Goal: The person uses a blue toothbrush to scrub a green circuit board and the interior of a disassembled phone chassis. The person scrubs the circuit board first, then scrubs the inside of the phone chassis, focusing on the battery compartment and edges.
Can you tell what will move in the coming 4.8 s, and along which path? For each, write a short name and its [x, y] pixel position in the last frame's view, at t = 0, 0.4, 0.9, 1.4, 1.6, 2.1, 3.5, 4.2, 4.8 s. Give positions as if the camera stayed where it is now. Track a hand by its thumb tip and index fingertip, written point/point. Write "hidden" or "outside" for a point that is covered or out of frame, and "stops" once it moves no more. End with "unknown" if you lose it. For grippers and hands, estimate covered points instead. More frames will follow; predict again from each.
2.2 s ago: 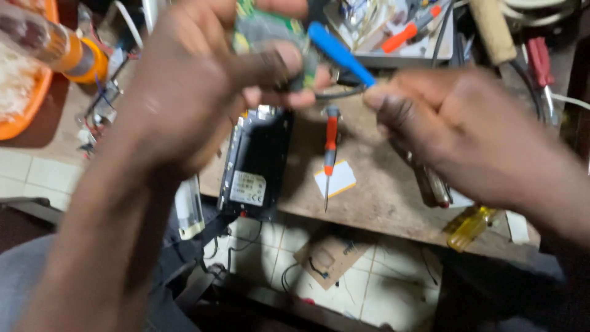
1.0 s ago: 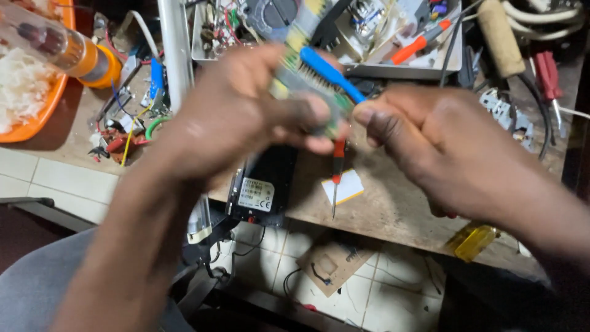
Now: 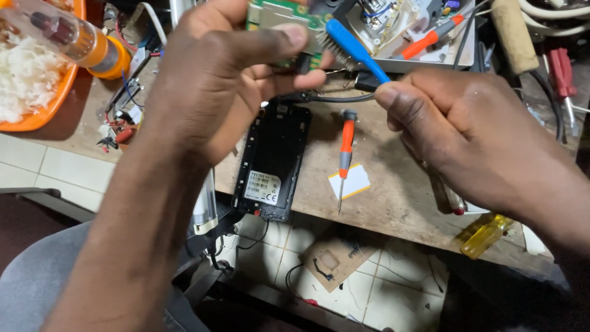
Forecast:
green circuit board: [288, 30] [331, 72] [347, 83] [349, 117] [345, 118] [354, 80] [355, 87] stops
blue toothbrush: [380, 76] [402, 44] [414, 61] [493, 24] [478, 54] [410, 97] [411, 101] stops
left hand: [306, 39]/[295, 21] [349, 92]/[351, 61] [359, 98]/[363, 71] [358, 134]/[381, 101] [343, 138]/[386, 88] [314, 51]/[336, 48] [311, 62]/[338, 61] [315, 54]/[340, 49] [317, 58]/[345, 50]
right hand: [386, 86]/[418, 146] [405, 58]/[412, 116] [392, 98]/[391, 90] [445, 41]/outside [410, 90]/[408, 83] [382, 150]/[396, 154] [393, 143]/[402, 162] [387, 140]/[400, 164] [385, 144]/[399, 172]

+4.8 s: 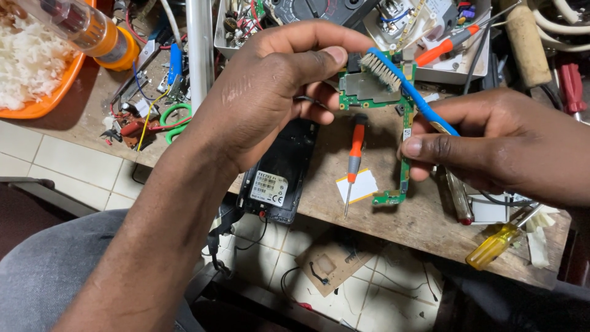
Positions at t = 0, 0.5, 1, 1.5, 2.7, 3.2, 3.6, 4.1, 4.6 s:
green circuit board: [378, 90] [389, 107] [395, 107] [394, 107] [405, 100] [407, 96] [394, 111] [375, 105] [378, 111]
blue toothbrush: [424, 107] [443, 76] [457, 67] [453, 65] [469, 64] [476, 58] [456, 64] [444, 65] [439, 68]
left hand: [343, 60]/[370, 53] [356, 76]/[382, 74] [357, 77]/[380, 86] [373, 83]/[378, 87] [380, 93]/[388, 85] [374, 86]/[382, 64] [395, 65]/[417, 87] [384, 115]/[396, 102] [395, 119]/[403, 113]
right hand: [400, 149]/[413, 177] [414, 108]/[402, 114] [420, 96]/[421, 104] [419, 94]/[420, 107] [429, 88]/[440, 104] [429, 81]/[432, 86] [415, 83]/[406, 92] [417, 91]/[414, 85] [413, 102]/[412, 100]

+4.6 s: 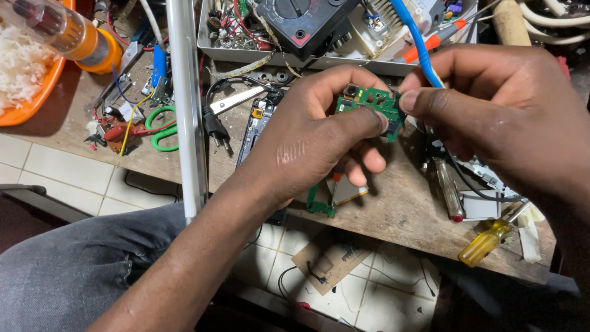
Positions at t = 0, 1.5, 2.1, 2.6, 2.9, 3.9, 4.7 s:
green circuit board: [367, 109] [339, 76] [348, 77] [340, 80] [343, 79] [344, 83] [354, 70]
blue toothbrush: [426, 65] [400, 74] [386, 101] [395, 86] [396, 75] [406, 85] [386, 110]
left hand: [383, 117]/[392, 110] [355, 114]/[350, 25] [362, 96]/[355, 48] [356, 99]/[352, 57] [351, 106]/[349, 47] [353, 104]/[372, 30] [348, 111]/[361, 17]
right hand: [401, 99]/[401, 97] [414, 89]/[401, 111] [408, 120]/[396, 153] [418, 99]/[402, 127] [408, 93]/[401, 129] [421, 92]/[416, 113] [397, 119]/[415, 160]

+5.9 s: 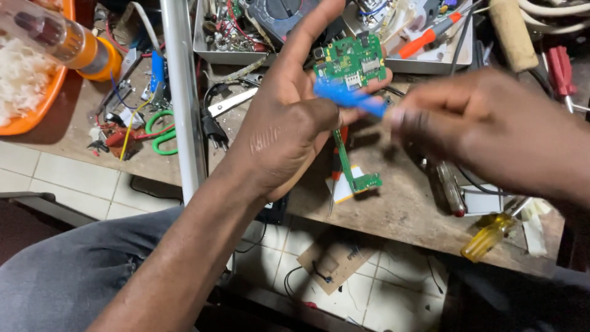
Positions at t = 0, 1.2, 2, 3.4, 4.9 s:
green circuit board: [348, 65] [339, 77] [345, 86] [396, 111] [322, 87]
blue toothbrush: [378, 108] [386, 84] [391, 92] [449, 127] [421, 80]
left hand: [345, 120]/[342, 2] [345, 100]/[350, 14] [351, 102]/[357, 51] [378, 147]/[415, 57] [315, 83]/[308, 58]
right hand: [389, 117]/[405, 163] [414, 101]/[394, 97] [406, 104]/[412, 144] [463, 134]/[472, 143] [356, 167]/[335, 148]

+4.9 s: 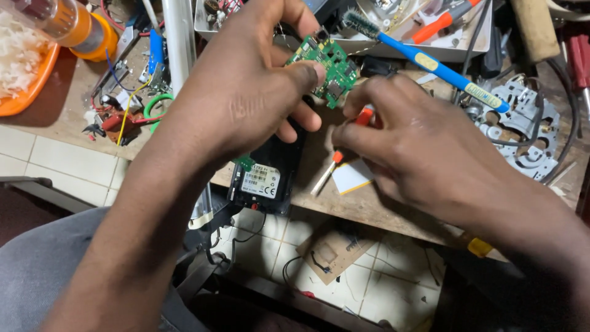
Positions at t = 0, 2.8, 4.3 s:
green circuit board: [326, 72] [389, 75] [402, 94]
small orange and grey screwdriver: [341, 152] [499, 66] [489, 57]
left hand: [319, 67]/[312, 40] [401, 127]/[385, 31] [392, 101]/[413, 108]
right hand: [359, 157]/[337, 137] [442, 99]/[444, 64] [412, 80]/[424, 72]

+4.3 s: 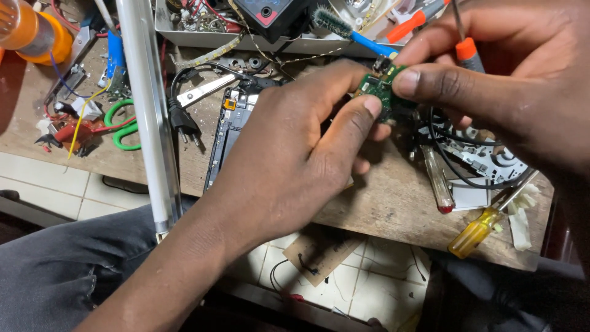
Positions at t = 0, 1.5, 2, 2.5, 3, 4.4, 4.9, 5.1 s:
green circuit board: [383, 92] [388, 105] [383, 98] [383, 87] [368, 70] [235, 102] [227, 88] [245, 90]
small orange and grey screwdriver: [467, 53] [463, 51] [464, 44] [468, 48] [457, 51] [398, 145] [411, 135] [413, 134]
left hand: [373, 100]/[395, 106] [362, 107]/[367, 92] [343, 119]/[366, 84] [353, 111]/[378, 81] [350, 70]/[374, 69] [230, 75]/[219, 21] [233, 42]/[238, 11] [245, 44]/[257, 11]
right hand: [394, 78]/[405, 69] [393, 74]/[402, 73] [402, 53]/[404, 60] [417, 33]/[407, 47] [410, 33]/[390, 33] [354, 139]/[350, 145] [379, 148]/[371, 139] [388, 148]/[378, 140]

